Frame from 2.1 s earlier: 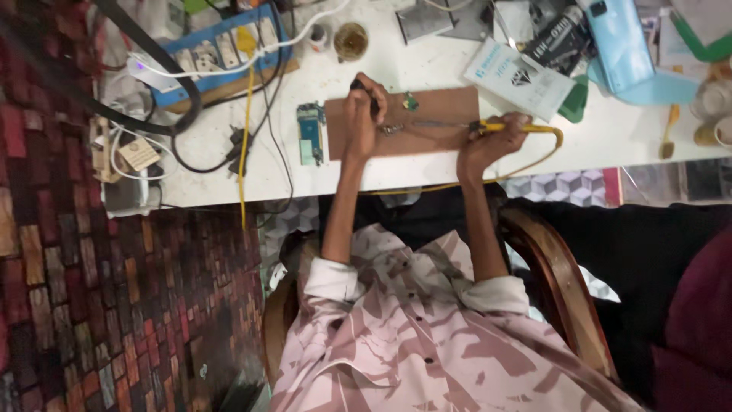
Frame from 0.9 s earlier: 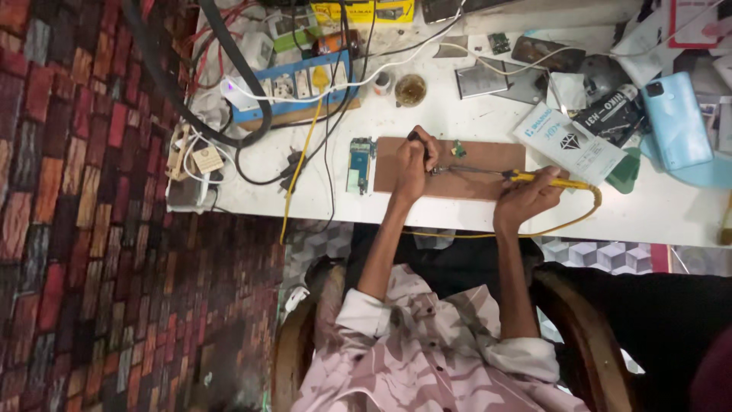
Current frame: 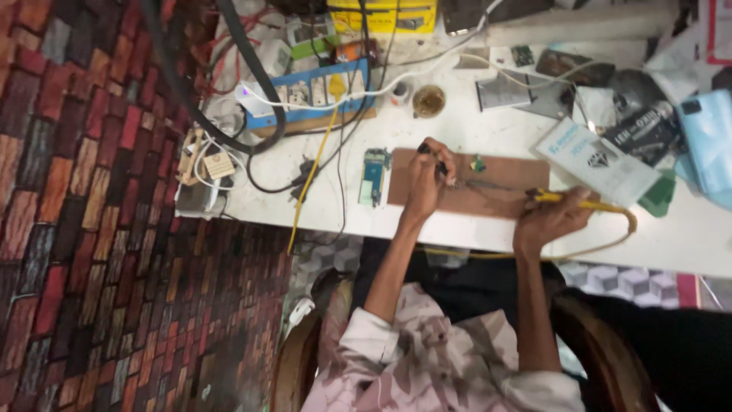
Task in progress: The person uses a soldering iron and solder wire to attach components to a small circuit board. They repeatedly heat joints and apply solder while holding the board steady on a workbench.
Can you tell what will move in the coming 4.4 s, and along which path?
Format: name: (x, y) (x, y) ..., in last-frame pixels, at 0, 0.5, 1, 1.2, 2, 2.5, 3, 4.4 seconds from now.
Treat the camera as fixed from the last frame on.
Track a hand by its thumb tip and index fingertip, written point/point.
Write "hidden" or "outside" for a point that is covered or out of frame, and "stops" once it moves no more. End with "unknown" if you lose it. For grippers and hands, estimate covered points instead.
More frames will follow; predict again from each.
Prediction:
yellow soldering iron: (549, 197) (557, 202) (554, 201) (554, 198) (571, 204) stops
small black and yellow hand tool: (437, 162) (436, 161) (444, 159) (442, 154) (447, 162) (424, 167) (461, 184) (456, 189)
left hand: (424, 154)/(444, 161) (427, 146)/(443, 158) (437, 144)/(454, 155) (435, 150)/(455, 154) (442, 153)/(461, 158) (432, 162)/(440, 150) (475, 198)/(472, 173) (459, 191)/(470, 174)
right hand: (583, 195)/(562, 197) (595, 192)/(570, 197) (591, 194)/(567, 200) (593, 198)/(571, 202) (610, 197)/(582, 201) (611, 199)/(585, 200) (609, 200)/(592, 198) (606, 202)/(583, 200)

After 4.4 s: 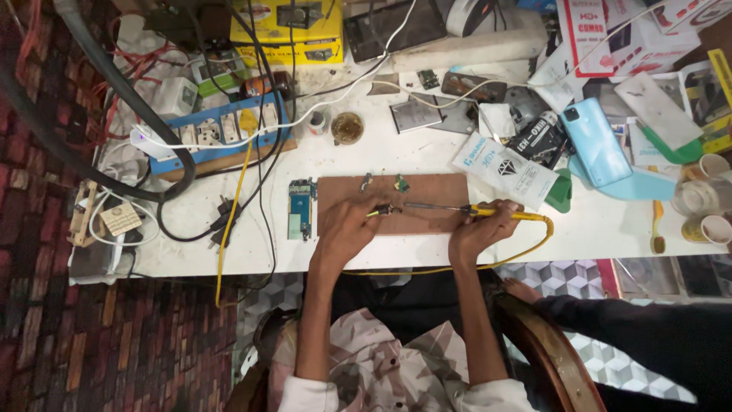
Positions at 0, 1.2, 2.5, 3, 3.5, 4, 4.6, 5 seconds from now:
yellow soldering iron: (485, 211) (479, 215) (413, 141) (412, 140) (413, 142) (410, 139) (412, 132) (420, 137)
small black and yellow hand tool: (377, 212) (372, 203) (376, 203) (374, 201) (372, 200) (369, 198) stops
left hand: (380, 213)/(388, 196) (382, 210)/(381, 204) (389, 212)/(386, 204) (387, 211)/(386, 203) stops
right hand: (514, 207)/(496, 207) (510, 209)/(498, 209) (410, 144)/(410, 131) (409, 144)/(409, 130) (410, 145)/(408, 130) (405, 145)/(406, 129) (410, 140)/(408, 125) (413, 143)/(409, 128)

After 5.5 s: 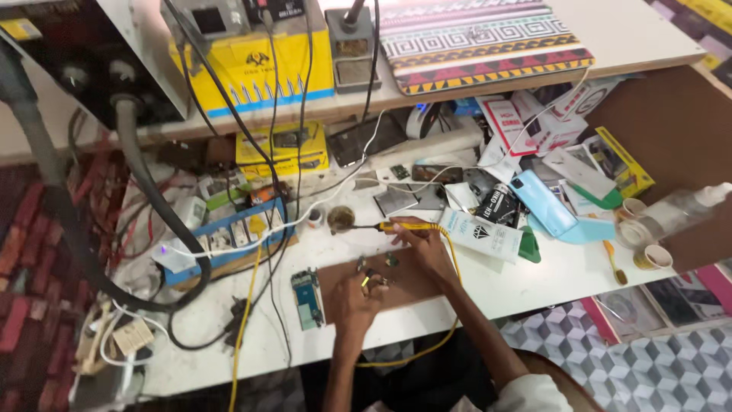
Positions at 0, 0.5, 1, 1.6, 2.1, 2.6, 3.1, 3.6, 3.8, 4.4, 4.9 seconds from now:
yellow soldering iron: (396, 227) (395, 224) (400, 224) (404, 220) (404, 221) (395, 222) (381, 224) (409, 215) (460, 230) (457, 252) (462, 257)
small black and yellow hand tool: (366, 280) (363, 280) (359, 279) (361, 283) (357, 283) (357, 285) (360, 278) (359, 278) (354, 281) (333, 270) (338, 265)
left hand: (382, 291)/(374, 284) (379, 288)/(369, 273) (377, 286)/(369, 270) (380, 293)/(369, 284) (373, 293)/(365, 281) (371, 287)/(367, 279) (377, 287)/(369, 278) (374, 288)/(371, 278) (382, 282)/(362, 261) (308, 262)/(330, 278) (323, 254)/(341, 273)
right hand: (396, 231)/(391, 224) (396, 229)/(391, 221) (398, 225)/(392, 218) (405, 222)/(399, 215) (401, 223)/(397, 216) (394, 220)/(389, 216) (379, 230)/(375, 220) (415, 217)/(407, 211) (474, 225)/(456, 228) (471, 239)/(464, 251) (480, 244)/(469, 254)

